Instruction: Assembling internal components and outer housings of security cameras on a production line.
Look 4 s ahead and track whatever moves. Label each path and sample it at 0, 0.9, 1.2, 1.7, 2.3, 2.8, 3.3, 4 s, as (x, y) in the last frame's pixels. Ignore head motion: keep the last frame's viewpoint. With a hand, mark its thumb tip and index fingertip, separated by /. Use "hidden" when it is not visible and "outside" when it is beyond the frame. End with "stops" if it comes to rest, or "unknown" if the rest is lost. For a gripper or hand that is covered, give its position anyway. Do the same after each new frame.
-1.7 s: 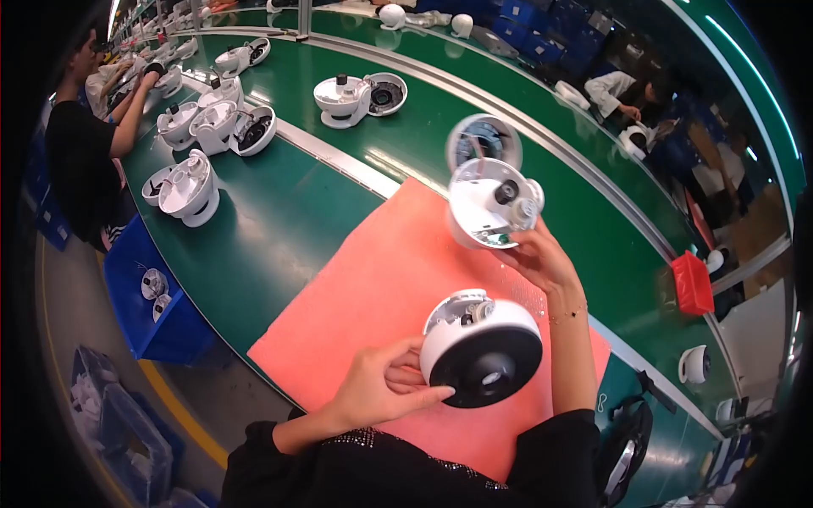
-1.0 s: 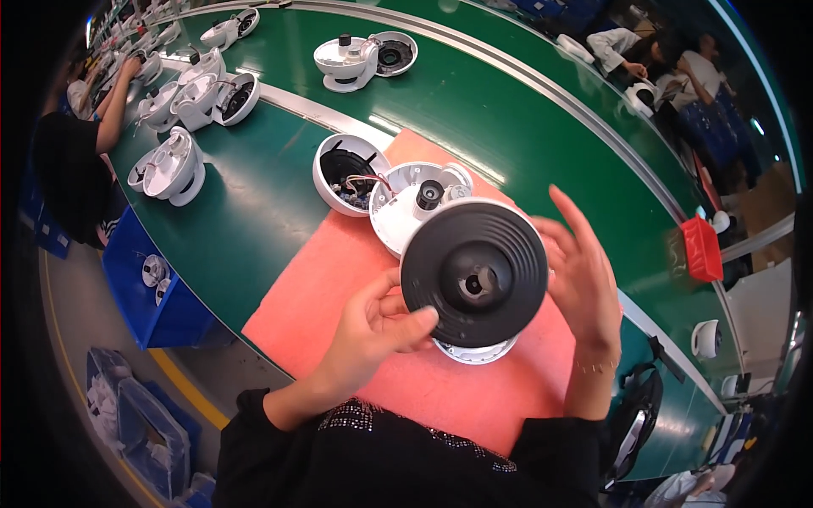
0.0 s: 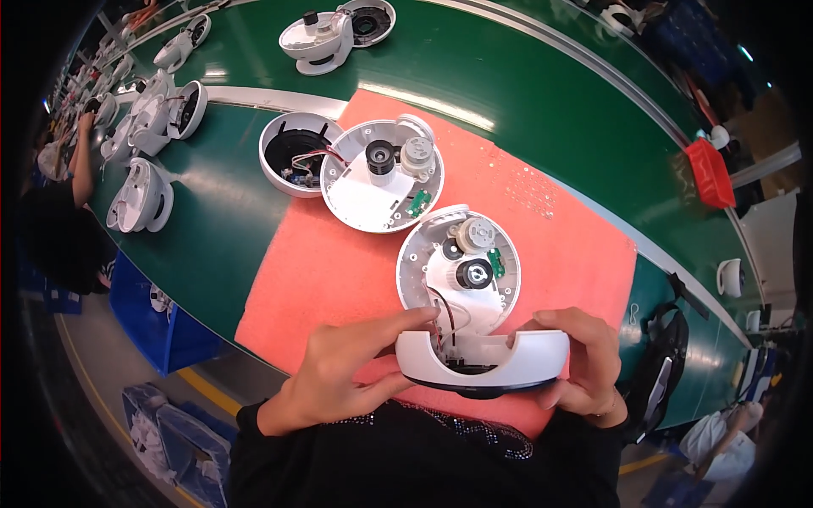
white dome camera with black face: (470, 311) (458, 313) (453, 316) (455, 314) (456, 316) (447, 301) (466, 281) (482, 266)
left hand: (415, 370)/(424, 308) (408, 388)/(414, 306) (399, 390)/(411, 313) (404, 382)/(412, 306) (407, 379)/(408, 305) (382, 353)/(378, 264) (405, 318)/(398, 227) (441, 263)/(433, 255)
right hand: (518, 419)/(536, 320) (507, 386)/(506, 322) (486, 386)/(487, 329) (484, 371)/(485, 325) (500, 361)/(491, 292) (488, 369)/(500, 278) (485, 348)/(528, 237) (514, 317)/(509, 215)

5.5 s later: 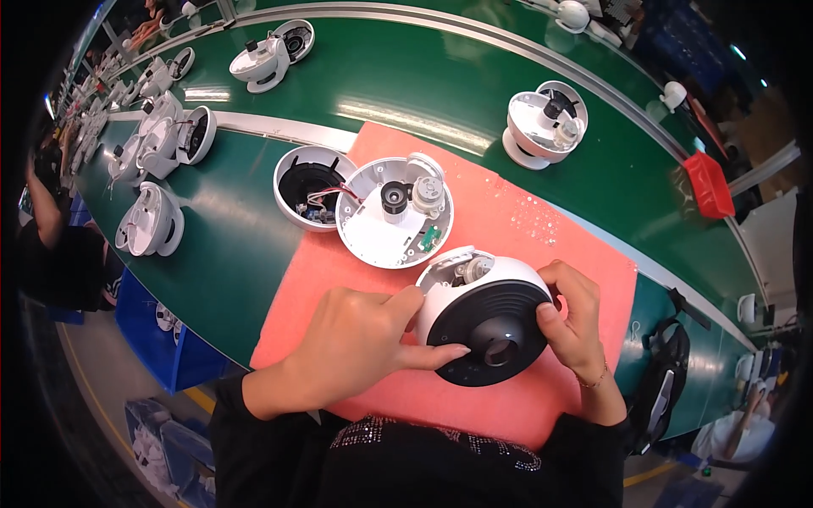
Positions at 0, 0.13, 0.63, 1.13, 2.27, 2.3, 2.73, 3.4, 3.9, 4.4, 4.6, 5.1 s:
white dome camera with black face: (485, 317) (477, 314) (480, 313) (466, 310) (518, 323) (529, 322) hidden (784, 235) (667, 187) (669, 203) stops
open white dome camera with wired cover: (391, 211) (391, 211) (391, 211) (391, 211) (391, 211) (391, 211) (391, 211) (391, 211) (372, 202) (323, 200) stops
white dome camera with black face: (545, 126) (545, 126) (545, 126) (545, 126) (545, 126) (545, 126) (545, 126) (545, 126) (545, 126) (693, 219) (741, 211) (560, 268)
left hand: (450, 353)/(403, 316) (444, 336)/(398, 316) (450, 316)/(389, 300) (444, 311)/(387, 290) (473, 358)/(466, 254) (476, 356)/(474, 251) (490, 215)/(487, 138) (435, 258)/(465, 255) (353, 236)/(351, 200) (302, 224)/(316, 208) (319, 247)/(358, 248) (356, 270)/(438, 279)
right hand: (532, 300)/(533, 290) (520, 284)/(525, 283) (519, 272)/(531, 294) (490, 344)/(462, 311) (499, 329)/(530, 264) (505, 328)/(537, 260) (577, 276)/(630, 157) (529, 164)/(620, 129) (594, 156)/(581, 163) (654, 210)/(659, 220) (684, 200)/(691, 199) (605, 242)/(570, 216)

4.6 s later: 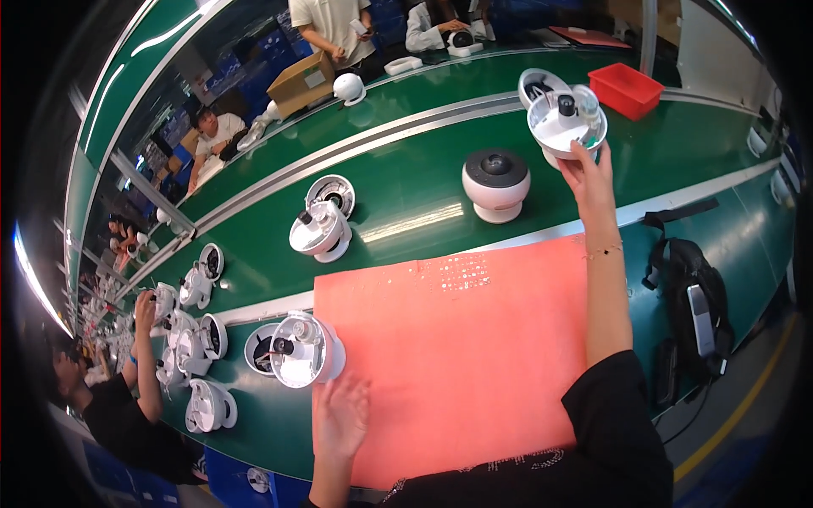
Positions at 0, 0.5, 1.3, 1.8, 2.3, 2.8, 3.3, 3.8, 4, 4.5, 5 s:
white dome camera with black face: (565, 123) (455, 305) (445, 380) (470, 368) (464, 350) (460, 349) (445, 353) (436, 355) (435, 357) (432, 343) (365, 289)
left hand: (322, 381)/(350, 369) (341, 385)/(389, 366) (349, 441)/(394, 393) (434, 412)/(442, 379) (436, 388)/(420, 372) (443, 372)/(400, 382) (438, 370)/(398, 384) (438, 367)/(396, 384) (438, 370)/(394, 384) (451, 388)/(417, 323) (367, 315)/(366, 267)
right hand: (573, 145)/(589, 131) (494, 260)/(468, 257) (459, 450)/(420, 436) (498, 371)/(470, 326) (492, 325)/(472, 305) (467, 311)/(485, 310) (462, 371)/(448, 327) (465, 373)/(426, 347) (459, 372)/(422, 326) (458, 366)/(464, 298) (413, 291)/(421, 195)

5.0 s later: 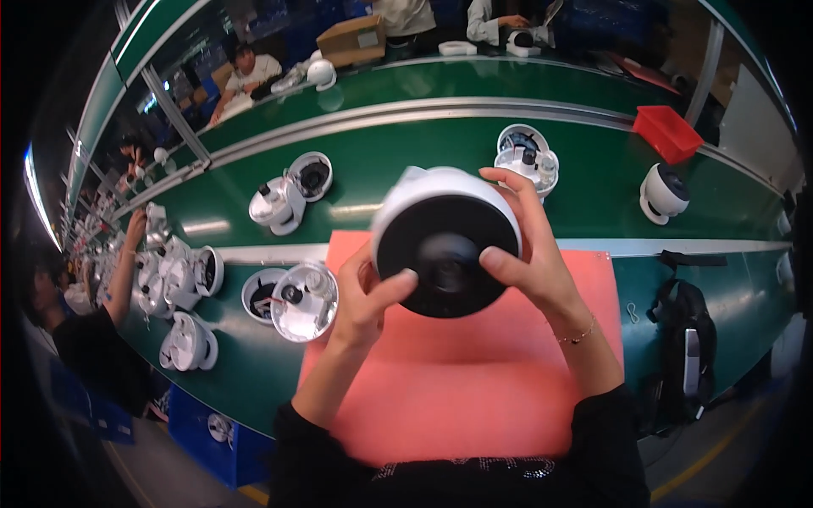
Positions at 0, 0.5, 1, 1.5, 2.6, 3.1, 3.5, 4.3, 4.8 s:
white dome camera with black face: (446, 244) (415, 182) (476, 170) (645, 187) stops
white dome camera with black face: (526, 166) (526, 166) (526, 166) (573, 179) (468, 333) (466, 355) (483, 350) (481, 337) (477, 328)
left hand: (407, 277)/(410, 229) (366, 213)/(393, 180) (455, 220)/(474, 219) (472, 230)/(487, 226) (359, 380)/(400, 355) (366, 391)/(412, 383) (418, 395)/(433, 360) (441, 352)/(412, 353) (442, 337)/(396, 354)
right hand: (473, 261)/(489, 171) (427, 250)/(483, 156) (487, 180)/(506, 180) (576, 188)/(597, 188) (502, 312)/(471, 267) (447, 463)/(423, 452) (511, 349)/(498, 303) (493, 302)/(512, 309) (487, 279)/(511, 294)

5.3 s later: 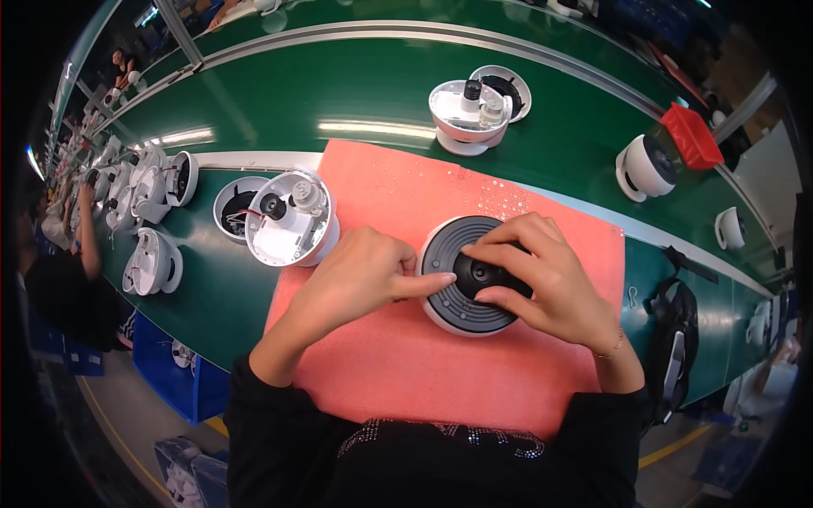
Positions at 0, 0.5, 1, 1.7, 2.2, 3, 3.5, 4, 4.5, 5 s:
white dome camera with black face: (475, 274) (476, 281) (511, 242) (638, 85) (639, 99) (650, 123) (546, 116) (536, 121) stops
white dome camera with black face: (471, 114) (471, 114) (471, 114) (471, 114) (471, 114) (471, 114) (471, 114) (608, 97) (434, 229) (436, 272)
left hand: (446, 281)/(390, 291) (459, 307)/(455, 257) (463, 299)/(438, 187) (406, 148)/(407, 98) (412, 94)/(460, 84) (465, 155)/(456, 94) (469, 111)/(456, 107) (434, 104)/(417, 104) (318, 256)/(344, 236) (331, 313)/(349, 276)
right hand: (486, 301)/(478, 254) (493, 255)/(484, 237) (483, 253)/(502, 188) (483, 184)/(527, 74) (462, 175)/(559, 94) (477, 189)/(562, 99) (582, 140)/(553, 148) (601, 128)/(610, 114) (496, 179)/(470, 182) (486, 210)/(470, 179)

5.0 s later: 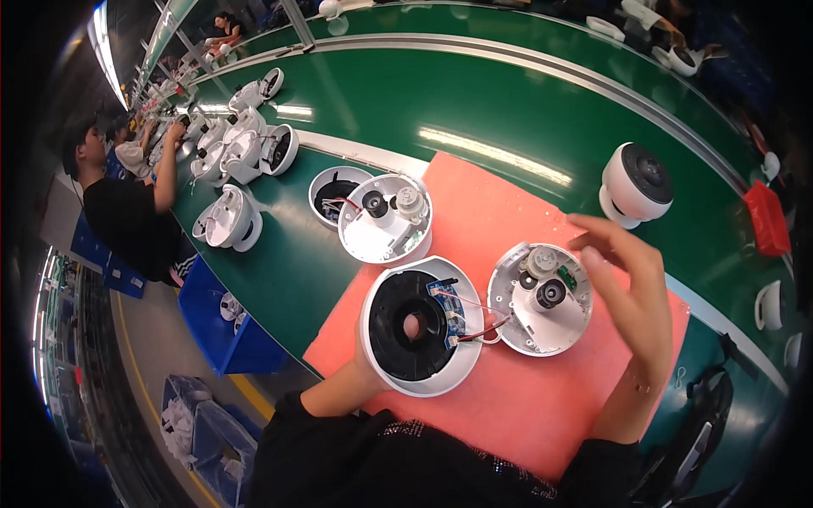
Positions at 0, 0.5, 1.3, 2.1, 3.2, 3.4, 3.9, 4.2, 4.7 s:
white dome camera with black face: (514, 305) (540, 330) (535, 326) (525, 326) (519, 317) (519, 317) (506, 319) (503, 319) (495, 314)
left hand: (409, 316)/(434, 286) (470, 388)/(469, 306) (456, 408)/(481, 367) (458, 388)/(454, 326) (448, 366)/(438, 317) (448, 374)/(439, 316) (455, 381)/(438, 316) (453, 383)/(436, 316) (459, 370)/(446, 306)
right hand: (584, 259)/(576, 225) (558, 418)/(580, 309) (564, 416)/(558, 370) (536, 398)/(538, 335) (517, 396)/(525, 329) (519, 396)/(528, 339) (526, 366)/(543, 311) (520, 383)/(543, 310) (515, 384)/(561, 275)

